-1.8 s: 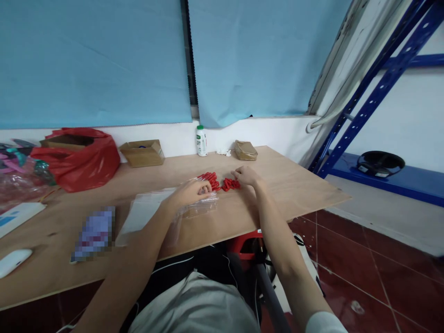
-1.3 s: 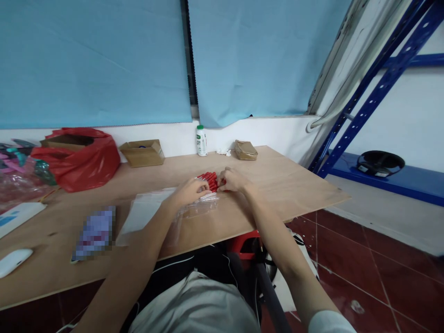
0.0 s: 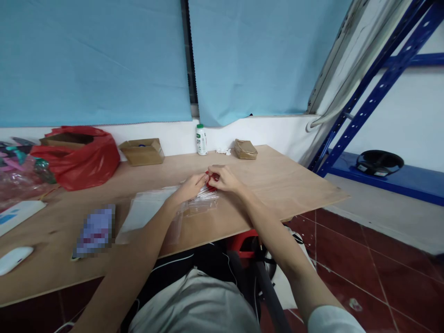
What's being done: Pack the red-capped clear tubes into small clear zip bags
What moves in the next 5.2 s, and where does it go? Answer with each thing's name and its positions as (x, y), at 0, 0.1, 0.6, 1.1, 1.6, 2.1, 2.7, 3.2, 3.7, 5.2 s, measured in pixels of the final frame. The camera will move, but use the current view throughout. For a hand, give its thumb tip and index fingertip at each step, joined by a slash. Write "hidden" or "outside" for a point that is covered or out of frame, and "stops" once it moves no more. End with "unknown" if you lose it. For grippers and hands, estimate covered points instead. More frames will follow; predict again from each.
right hand: (212, 181)/(214, 180) (212, 181)/(214, 180) (211, 182)/(211, 179) (210, 180)/(210, 177) (212, 183)/(212, 182) (210, 182)/(207, 178) (210, 179)/(211, 181) (209, 179)/(208, 179) (213, 169)/(213, 172) (211, 176)/(208, 177)

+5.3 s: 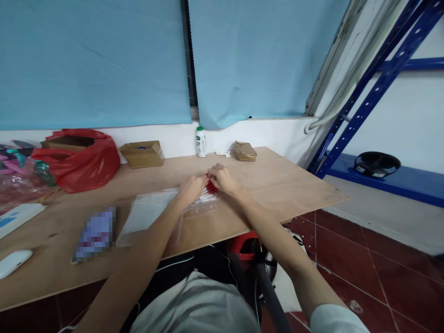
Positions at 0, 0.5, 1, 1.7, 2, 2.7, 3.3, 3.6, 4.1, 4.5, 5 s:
left hand: (208, 179)/(207, 182) (209, 174)/(208, 181) (202, 168)/(203, 173) (207, 178)/(208, 180) (206, 178)/(207, 181) (210, 181)/(210, 186) (212, 192)/(211, 192) (214, 195)/(211, 197) (206, 185)/(206, 185) (205, 185)/(205, 183) (207, 181)/(209, 181)
right hand: (213, 178)/(209, 181) (215, 170)/(209, 171) (219, 165)/(214, 164) (211, 178)/(209, 176) (211, 180)/(209, 179) (220, 170)/(215, 170) (231, 172)/(233, 173) (227, 173)/(233, 180) (217, 181)/(220, 181) (215, 180)/(212, 174) (216, 177)/(214, 176)

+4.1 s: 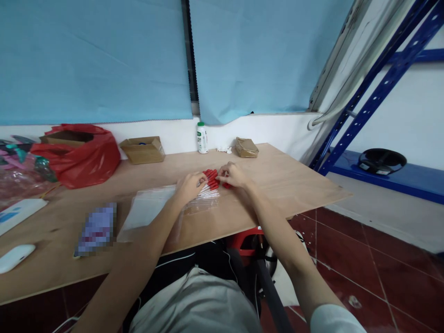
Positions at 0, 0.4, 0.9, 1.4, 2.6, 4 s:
right hand: (217, 177)/(221, 177) (215, 176)/(213, 170) (216, 173)/(214, 172) (212, 177)/(210, 176) (213, 179)/(211, 176) (216, 171)/(215, 172)

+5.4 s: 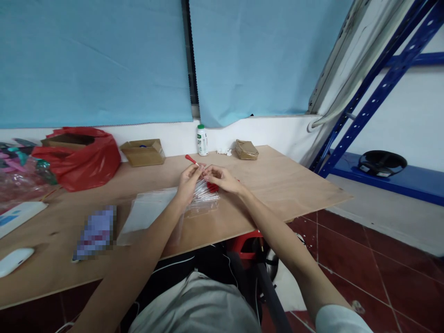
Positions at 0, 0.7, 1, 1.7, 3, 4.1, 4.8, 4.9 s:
left hand: (204, 167)/(205, 167) (207, 179)/(212, 182) (208, 181)/(212, 183) (210, 179)/(213, 184) (211, 181)/(215, 182) (210, 178)/(213, 178) (208, 181)/(214, 182) (206, 181)/(213, 182)
right hand: (205, 177)/(206, 176) (213, 169)/(219, 178) (208, 172)/(210, 184) (215, 166)/(223, 179) (211, 170)/(215, 184) (213, 168)/(221, 180) (211, 173)/(213, 183) (212, 171)/(216, 182)

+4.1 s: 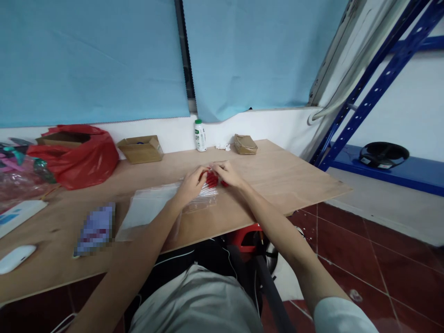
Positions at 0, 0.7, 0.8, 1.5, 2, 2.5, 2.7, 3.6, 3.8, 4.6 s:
red-capped clear tube: hidden hidden hidden (172, 157) (187, 166) (196, 172) (201, 173) hidden hidden hidden
left hand: (207, 174)/(210, 174) (205, 177)/(212, 177) (203, 176)/(210, 178) (175, 161)/(180, 158) (192, 164)/(193, 163) (201, 171)/(199, 169) (206, 172)/(205, 172) (205, 178)/(208, 177) (204, 175)/(206, 175) (209, 176)/(210, 181)
right hand: (210, 163)/(219, 175) (207, 168)/(210, 179) (209, 166)/(213, 178) (216, 163)/(223, 171) (205, 186)/(208, 183) (207, 183)/(210, 181) (211, 172)/(211, 167) (241, 174)/(243, 177) (237, 166)/(238, 170) (211, 180)/(211, 180)

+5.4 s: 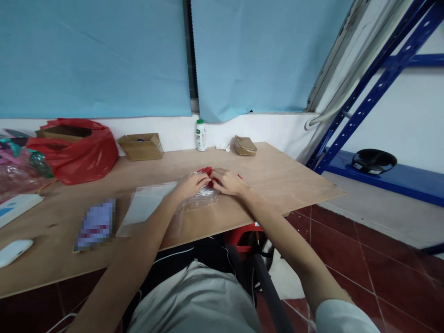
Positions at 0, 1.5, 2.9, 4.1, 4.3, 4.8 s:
left hand: (210, 179)/(208, 184) (204, 167)/(206, 168) (205, 180)/(205, 176) (210, 178)/(211, 183) stops
right hand: (213, 182)/(211, 182) (226, 160)/(223, 161) (217, 174)/(215, 171) (213, 181)/(211, 180) stops

